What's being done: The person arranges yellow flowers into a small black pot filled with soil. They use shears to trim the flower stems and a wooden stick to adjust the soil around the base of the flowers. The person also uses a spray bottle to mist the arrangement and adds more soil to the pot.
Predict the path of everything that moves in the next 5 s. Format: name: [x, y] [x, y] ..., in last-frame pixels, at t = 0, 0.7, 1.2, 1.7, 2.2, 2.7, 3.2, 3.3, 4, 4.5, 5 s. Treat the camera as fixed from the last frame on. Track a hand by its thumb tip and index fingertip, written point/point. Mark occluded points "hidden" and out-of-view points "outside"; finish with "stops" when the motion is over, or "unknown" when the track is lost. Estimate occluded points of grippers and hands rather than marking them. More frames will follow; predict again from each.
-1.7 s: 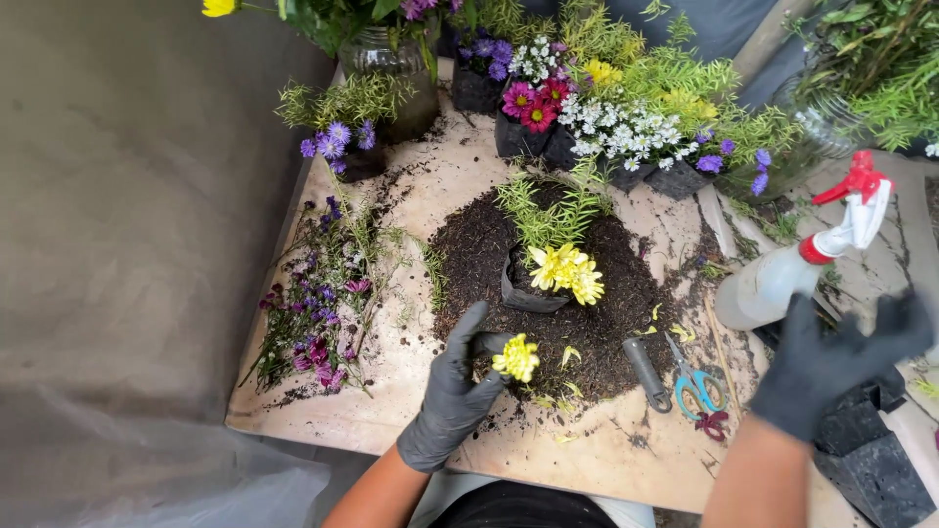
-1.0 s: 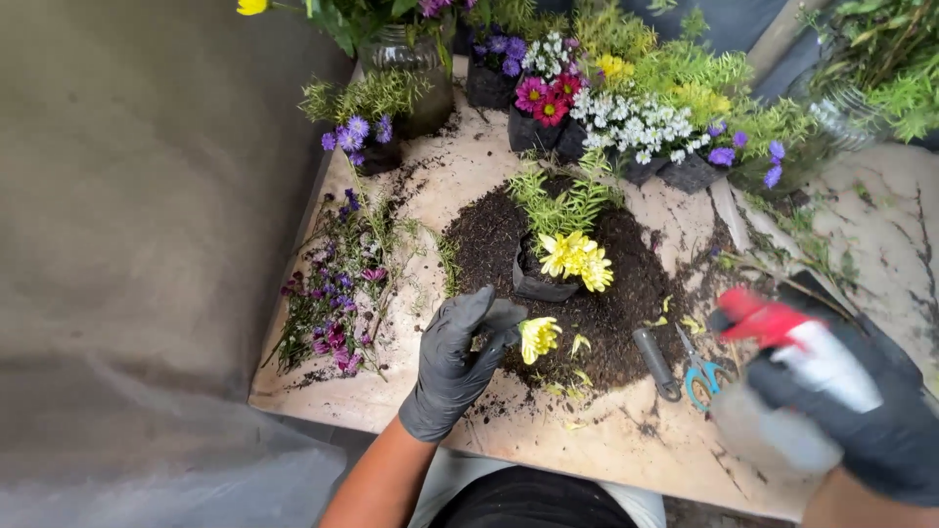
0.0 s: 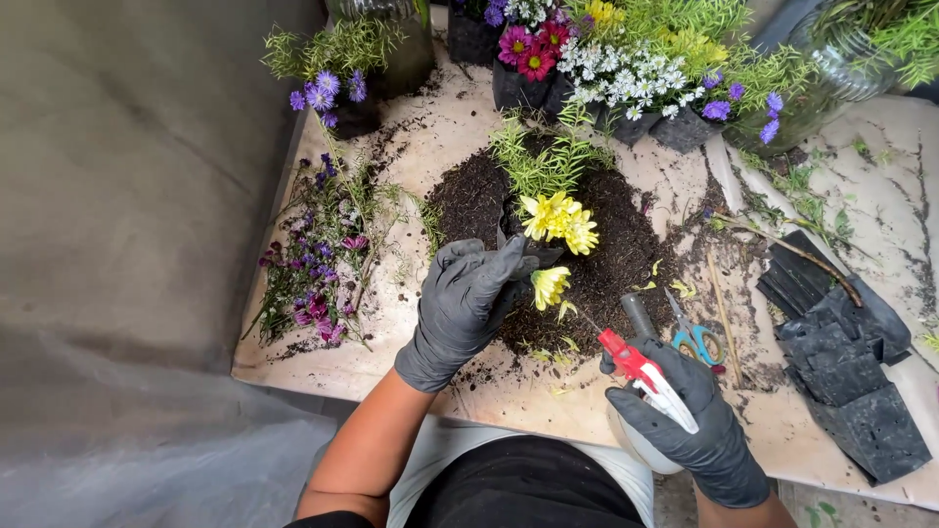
yellow flower stem: [549, 287] [545, 279] [527, 268] [522, 266] [527, 280] [524, 285] [535, 291] [526, 283] [410, 261] [473, 265] [494, 221]
spray bottle with red trigger: [653, 411] [645, 403] [635, 399] [634, 395] [631, 394] [634, 399] [632, 398] [640, 400] [840, 260] [795, 245] [789, 231]
left hand: [507, 270]/[516, 253] [506, 269]/[531, 262] [502, 271]/[505, 266] [494, 271]/[503, 261] [494, 276]/[500, 264] [483, 269]/[495, 266] [502, 266]/[522, 263] [488, 262]/[507, 256] [367, 251]/[384, 265] [474, 276]/[458, 269] [496, 227]/[476, 212]
right hand: [615, 399]/[626, 352] [605, 387]/[607, 347] [588, 387]/[590, 331] [585, 379]/[588, 336] [585, 385]/[592, 326] [585, 386]/[590, 333] [584, 381]/[589, 331] [593, 378]/[593, 332] [922, 186]/outside [881, 164]/[876, 168] [907, 301]/[899, 276]

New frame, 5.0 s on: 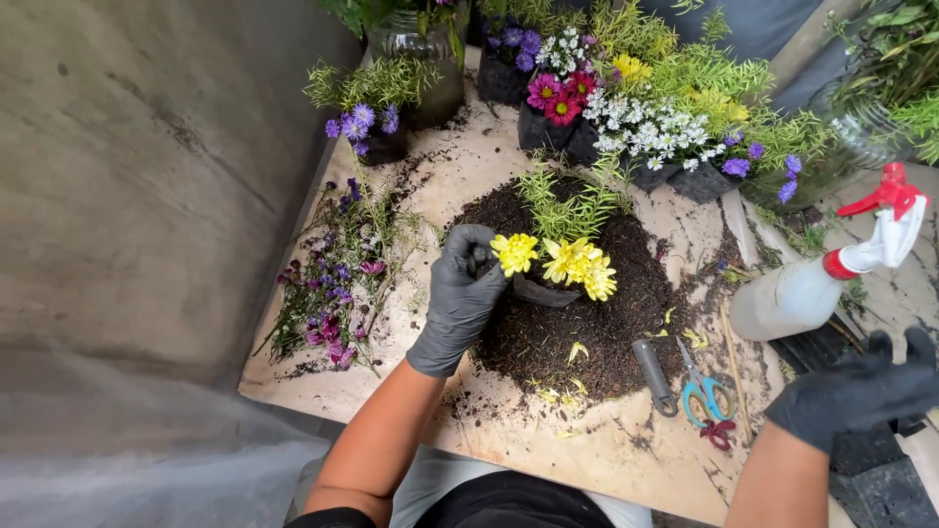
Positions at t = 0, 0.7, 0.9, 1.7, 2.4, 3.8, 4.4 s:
yellow flower stem: [514, 254] [533, 259] [532, 260] [527, 266] [533, 262] [549, 260] [537, 254]
thin wooden stick: [735, 370] [735, 370] [735, 370] [735, 370] [735, 370] [784, 365] [706, 407]
left hand: [515, 260]/[498, 244] [528, 263]/[514, 255] [530, 264]/[514, 252] [523, 273]/[518, 242] [509, 276]/[530, 252] [527, 270]/[543, 256] [519, 262]/[530, 240]
right hand: [921, 366]/[913, 340] [824, 410]/[817, 379] [772, 389]/[776, 363] [761, 383]/[757, 369] [824, 376]/[829, 363] [814, 404]/[828, 395] [790, 503]/[762, 474]

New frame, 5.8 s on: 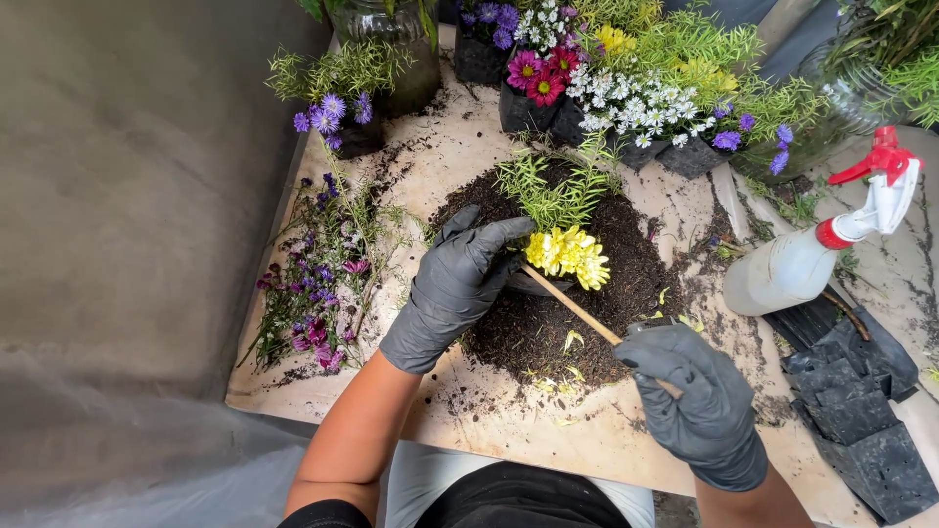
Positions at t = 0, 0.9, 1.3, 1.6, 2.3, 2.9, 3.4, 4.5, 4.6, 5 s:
thin wooden stick: [599, 329] [604, 327] [627, 328] [630, 327] [629, 331] [634, 331] [630, 335] [634, 326] [641, 331] [652, 343]
left hand: [515, 256]/[526, 223] [509, 265]/[518, 228] [500, 276]/[498, 240] [499, 284]/[492, 250] [511, 277]/[494, 233] [504, 275]/[492, 231] [504, 284]/[478, 242] [503, 286]/[483, 249] [503, 286]/[483, 250] [500, 291]/[479, 265]
right hand: [641, 369]/[629, 351] [665, 372]/[651, 349] [687, 369]/[679, 351] [686, 368]/[677, 351] [683, 369]/[673, 351] [687, 370]/[679, 353] [691, 379]/[682, 359] [695, 368]/[686, 354] [699, 371]/[688, 355] [703, 392]/[697, 375]

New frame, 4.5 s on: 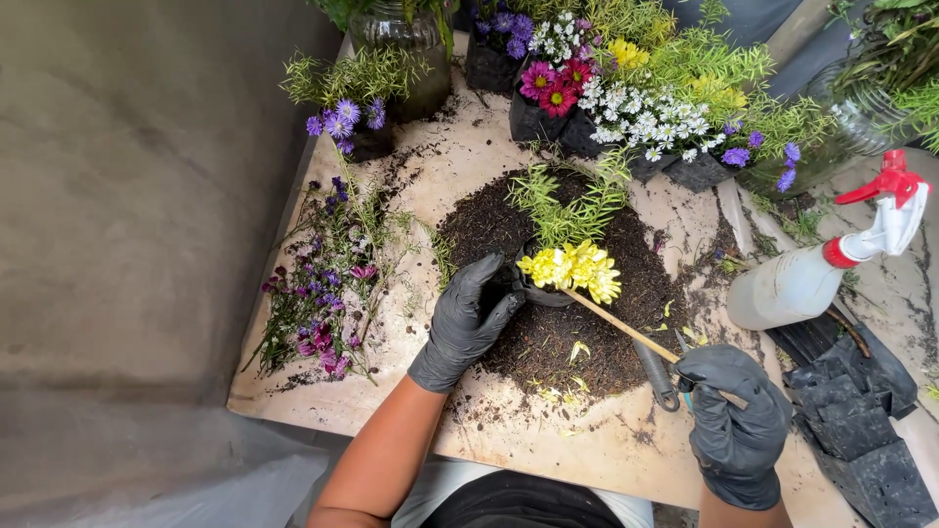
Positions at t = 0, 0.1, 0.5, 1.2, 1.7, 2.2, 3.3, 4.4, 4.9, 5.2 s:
thin wooden stick: [646, 340] [652, 346] [663, 357] [616, 350] [652, 365] [637, 364] [752, 395] [712, 314] stops
left hand: [512, 296]/[495, 259] [513, 296]/[495, 259] [512, 302]/[493, 276] [515, 290]/[491, 250] [517, 289]/[491, 250] [514, 289]/[492, 249] [516, 293]/[503, 271] [543, 304]/[544, 286] [544, 303]/[551, 285] [545, 303]/[552, 283]
right hand: [707, 384]/[697, 369] [710, 387]/[698, 371] [714, 408]/[707, 391] [665, 405]/[657, 391] [698, 427]/[692, 408] [673, 421]/[668, 401] [818, 447]/[813, 444] [581, 339]/[579, 299] [583, 334]/[570, 297] [583, 332]/[571, 293]

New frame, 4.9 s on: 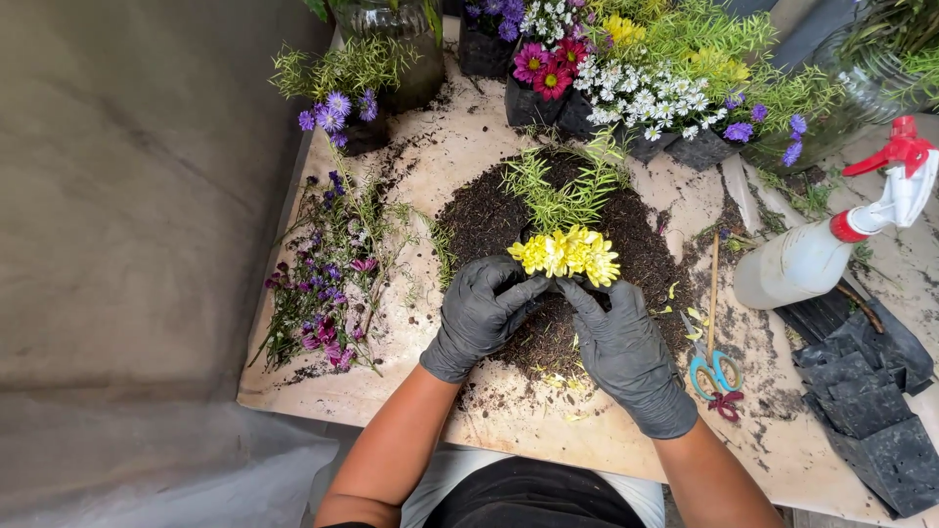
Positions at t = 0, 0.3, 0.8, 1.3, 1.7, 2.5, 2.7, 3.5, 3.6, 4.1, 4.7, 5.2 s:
left hand: [539, 291]/[545, 272] [539, 291]/[545, 270] [536, 291]/[544, 275] [538, 286]/[533, 264] [539, 291]/[539, 266] [515, 293]/[511, 280] [498, 278]/[497, 261] [482, 284]/[487, 264] [482, 284]/[488, 264] [564, 291]/[572, 240] [558, 286]/[566, 234] [516, 289]/[524, 243]
right hand: [581, 320]/[566, 283] [580, 318]/[567, 280] [579, 323]/[572, 286] [571, 330]/[572, 287] [578, 328]/[572, 289] [598, 328]/[591, 309] [614, 328]/[609, 315] [710, 375]/[714, 352] [714, 381]/[722, 357] [715, 374]/[712, 348] [725, 376]/[719, 352] [722, 379]/[715, 355]

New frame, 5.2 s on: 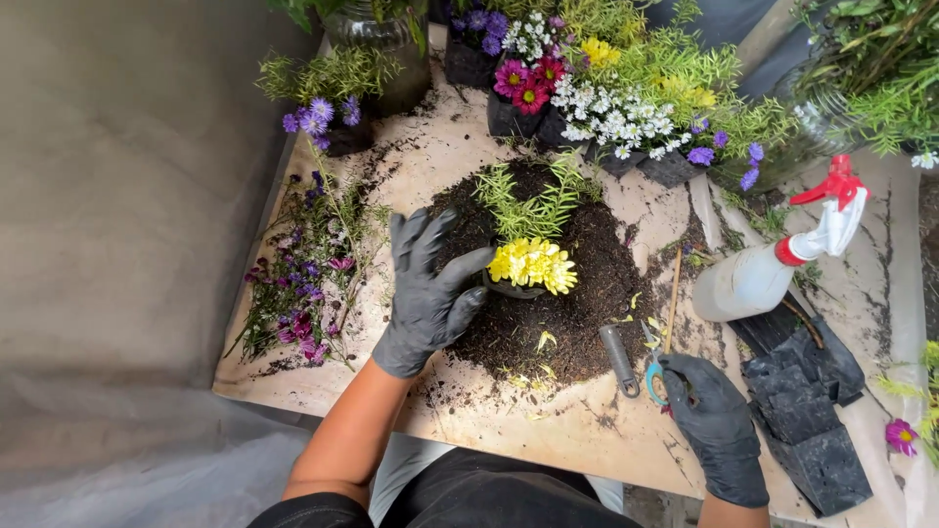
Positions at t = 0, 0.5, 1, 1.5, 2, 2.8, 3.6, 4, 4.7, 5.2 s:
small black hand trowel: [613, 346] [613, 346] [611, 345] [631, 313] [688, 315] [584, 308] [621, 316] stops
green leafy sprig: [587, 185] [587, 185] [587, 185] [587, 185] [587, 185] [587, 185] [587, 185] [590, 181] [652, 204] [590, 359]
left hand: [480, 291]/[489, 248] [416, 366]/[422, 344] [418, 372]/[423, 350] [420, 372]/[428, 352] [422, 373]/[429, 355] [424, 374]/[433, 360] [423, 377]/[435, 363] [422, 378]/[435, 364] [432, 380]/[444, 368] [552, 442]/[555, 390]
right hand: [674, 381]/[670, 358] [668, 371]/[678, 357] [621, 370]/[634, 350] [627, 351]/[649, 328] [702, 361]/[714, 351] [559, 366]/[554, 349] [620, 349]/[612, 329] [598, 186]/[606, 169] [684, 224]/[682, 223] [623, 408]/[617, 404]

